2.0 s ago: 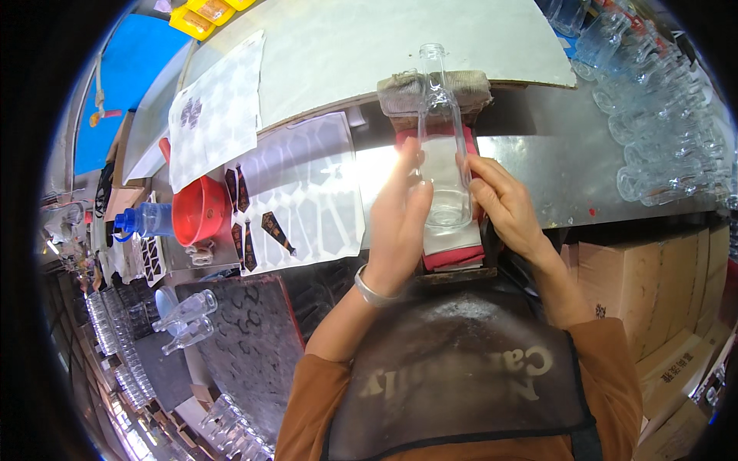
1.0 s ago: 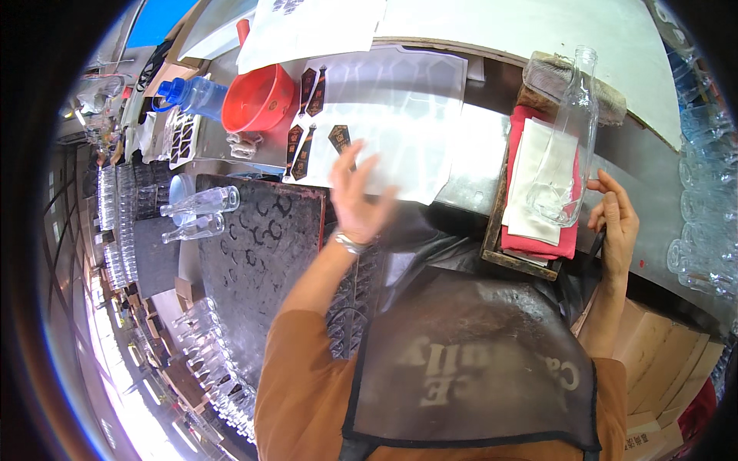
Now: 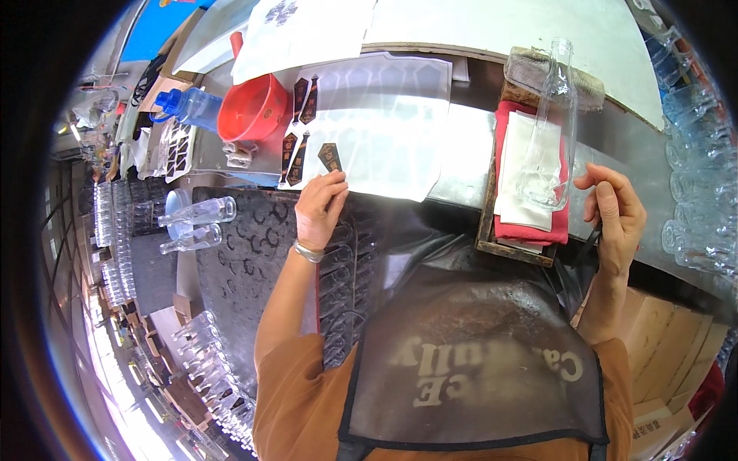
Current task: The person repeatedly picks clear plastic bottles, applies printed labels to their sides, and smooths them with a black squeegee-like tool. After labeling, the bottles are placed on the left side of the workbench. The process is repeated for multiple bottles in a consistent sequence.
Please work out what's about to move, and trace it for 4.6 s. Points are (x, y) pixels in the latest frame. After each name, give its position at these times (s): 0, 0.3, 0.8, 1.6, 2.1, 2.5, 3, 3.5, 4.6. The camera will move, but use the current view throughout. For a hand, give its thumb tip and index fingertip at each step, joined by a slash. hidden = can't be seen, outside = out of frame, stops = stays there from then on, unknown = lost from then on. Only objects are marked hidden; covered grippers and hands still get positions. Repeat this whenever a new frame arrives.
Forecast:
black squeegee: (594, 236) (552, 223) (567, 205) (583, 183) (575, 188) (575, 182) (573, 175) (575, 173) (567, 235)
black tie-shaped label: (331, 159) (360, 136) (542, 139) (557, 146) (557, 152) (556, 150) (555, 149) (554, 150) (549, 144)
left hand: (342, 190)/(344, 183) (312, 132)/(350, 116) (451, 121)/(503, 95) (551, 160)/(558, 97) (549, 155)/(559, 97) (551, 152)/(554, 91) (549, 150)/(546, 85) (553, 152)/(529, 75) (536, 167)/(521, 117)
right hand: (601, 183)/(587, 166) (539, 170)/(533, 152) (556, 148)/(564, 146) (565, 117)/(572, 109) (562, 121)/(567, 111) (567, 108)/(565, 109) (566, 98)/(559, 109) (565, 96)/(559, 108) (558, 170)/(558, 152)

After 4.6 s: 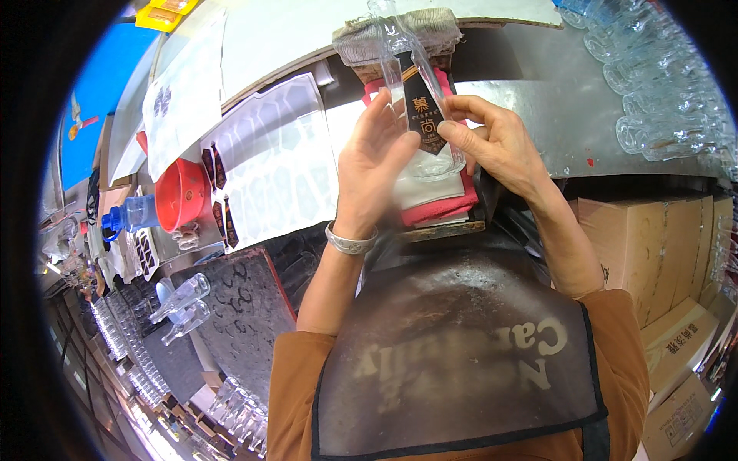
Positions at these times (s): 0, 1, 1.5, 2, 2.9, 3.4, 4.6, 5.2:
black squeegee: (487, 190) (444, 75) (441, 6) (466, 113) (467, 114) (438, 34) (458, 37) (491, 165)
black tie-shaped label: (421, 106) (431, 120) (428, 113) (425, 115) stops
left hand: (416, 137)/(385, 93) (425, 138)/(385, 95) (391, 83)/(394, 78) (384, 54)/(415, 66) (389, 42)/(411, 74) (434, 153)/(365, 75) (452, 189)/(373, 95) (445, 190)/(379, 102)
right hand: (441, 128)/(443, 106) (446, 66)/(433, 39) outside (404, 46)/(431, 75) (408, 57)/(427, 84) (439, 33)/(419, 7) (451, 70)/(432, 44) (502, 172)/(480, 154)

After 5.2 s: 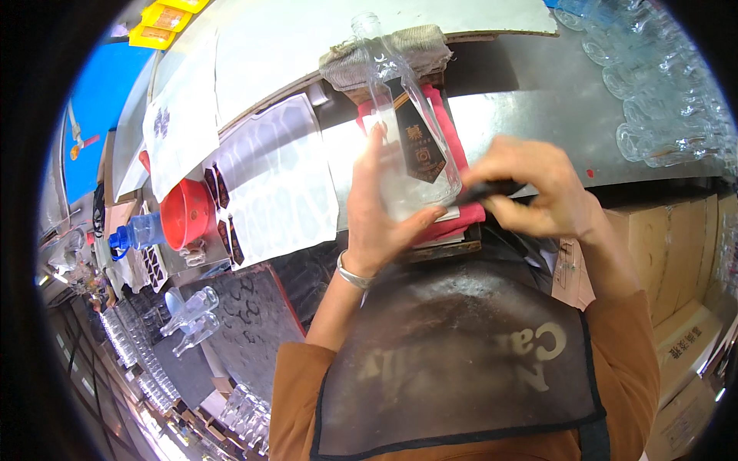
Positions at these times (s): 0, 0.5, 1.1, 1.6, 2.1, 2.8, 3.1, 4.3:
clear bottle: (407, 121) (408, 117) (401, 128) (408, 119) (414, 116) (421, 111) (421, 111) (401, 102)
black squeegee: (484, 191) (435, 30) hidden hidden hidden (530, 168) (518, 155) hidden
black tie-shaped label: (416, 135) (421, 134) (425, 161) (420, 141) hidden hidden hidden hidden
clear barcode label: hidden hidden hidden hidden hidden (160, 120) (187, 119) (407, 125)
left hand: (442, 211)/(372, 126) (449, 209)/(376, 126) (447, 207)/(375, 127) (447, 209)/(378, 130) (445, 194)/(373, 122) (186, 106)/(163, 117) (211, 122)/(187, 117) (420, 178)/(424, 156)
right hand: (496, 196)/(473, 181) (438, 34)/outside (414, 131)/(389, 122) (456, 128)/(435, 116) (464, 137)/(445, 142) (512, 101)/(507, 88) (502, 85)/(500, 73) (448, 192)/(444, 133)

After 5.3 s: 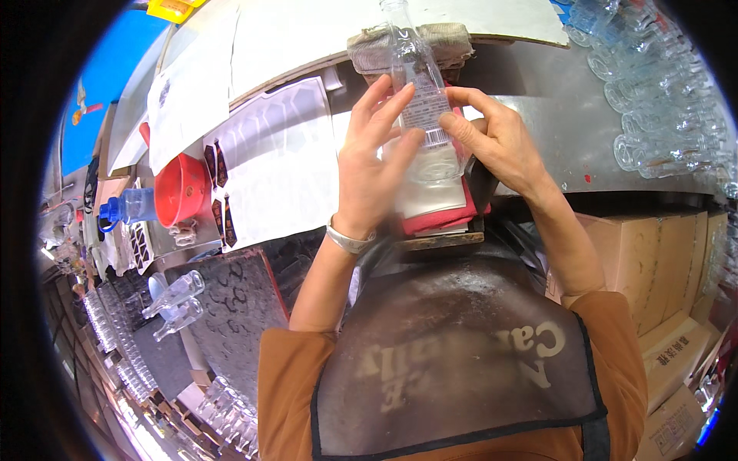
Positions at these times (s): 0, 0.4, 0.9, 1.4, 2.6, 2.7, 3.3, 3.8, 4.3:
clear bottle: (423, 98) (422, 102) (425, 103) (424, 99) (424, 90) (424, 90) (415, 104) (415, 105) (372, 146)
black squeegee: (482, 184) (479, 186) (521, 120) (471, 73) (464, 22) (463, 18) (427, 93) (440, 83) (449, 220)
clear barcode label: (428, 115) (427, 117) (432, 119) (432, 119) (447, 115) (448, 115) (423, 134) (421, 130) hidden
left hand: (421, 133)/(408, 86) (421, 137)/(412, 90) (424, 136)/(417, 90) (426, 135)/(417, 90) (371, 179)/(327, 115) (350, 132)/(306, 71) (401, 19)/(387, 3) (405, 20)/(392, 5) (317, 76)/(309, 37)
right hand: (444, 117)/(442, 94) (441, 126)/(444, 100) (528, 77)/(502, 83) (475, 72)/(467, 47) (429, 150)/(412, 136) (454, 70)/(440, 47) (453, 98)/(452, 77) (452, 93)/(434, 59) (459, 222)/(439, 214)

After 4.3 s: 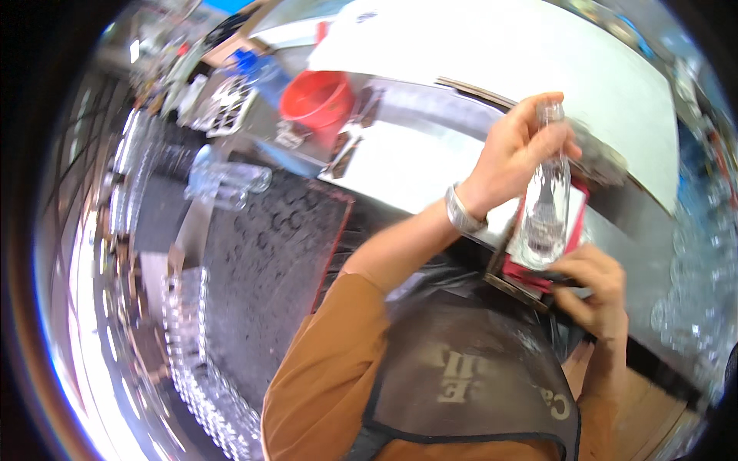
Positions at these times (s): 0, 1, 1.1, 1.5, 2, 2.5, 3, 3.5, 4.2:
clear bottle: (547, 196) (252, 172) stops
clear bottle: hidden hidden hidden (689, 320) (610, 243) (566, 189) (578, 200) (574, 199) (575, 192)
black squeegee: (556, 278) (574, 216) (599, 239) (689, 338) (673, 294) (564, 279) hidden hidden hidden
black tie-shaped label: (352, 156) (352, 156) (352, 156) (352, 156) (352, 156) (352, 156) (352, 156) (360, 164) (599, 183)
left hand: (563, 131)/(560, 97) (205, 173)/(208, 160) (224, 158)/(207, 157) (340, 59)/(308, 38) (596, 283)/(634, 214) (564, 201)/(553, 155) (404, 146)/(386, 125) (353, 194)/(352, 173) (576, 211)/(589, 208)
right hand: (558, 284)/(555, 269) (590, 208)/(577, 194) (613, 217)/(599, 210) (716, 320)/(727, 317) (695, 232)/(697, 190) (566, 238)/(589, 200) (583, 262)/(596, 237) (555, 271)/(596, 229) (557, 266)/(590, 224)

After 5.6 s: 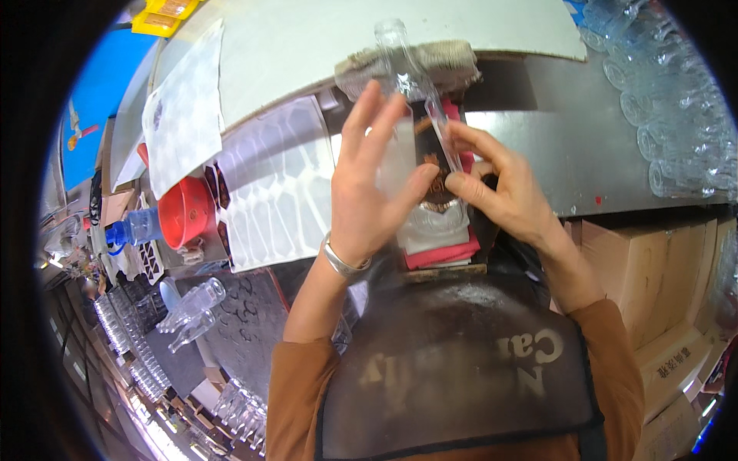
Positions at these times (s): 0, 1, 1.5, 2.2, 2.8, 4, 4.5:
black squeegee: (484, 225) (486, 233) (484, 234) (494, 212) (473, 169) (442, 45) (431, 48)
left hand: (427, 170)/(399, 98) (425, 190)/(394, 133) (420, 188)/(394, 134) (413, 182)/(378, 125) (420, 153)/(402, 100) (428, 153)/(366, 85) (429, 152)/(362, 84)
right hand: (452, 182)/(451, 130) (450, 184)/(447, 131) (448, 186)/(450, 135) (460, 157)/(450, 122) (424, 86)/(439, 116) (445, 54)/(420, 26) (428, 62)/(396, 37)

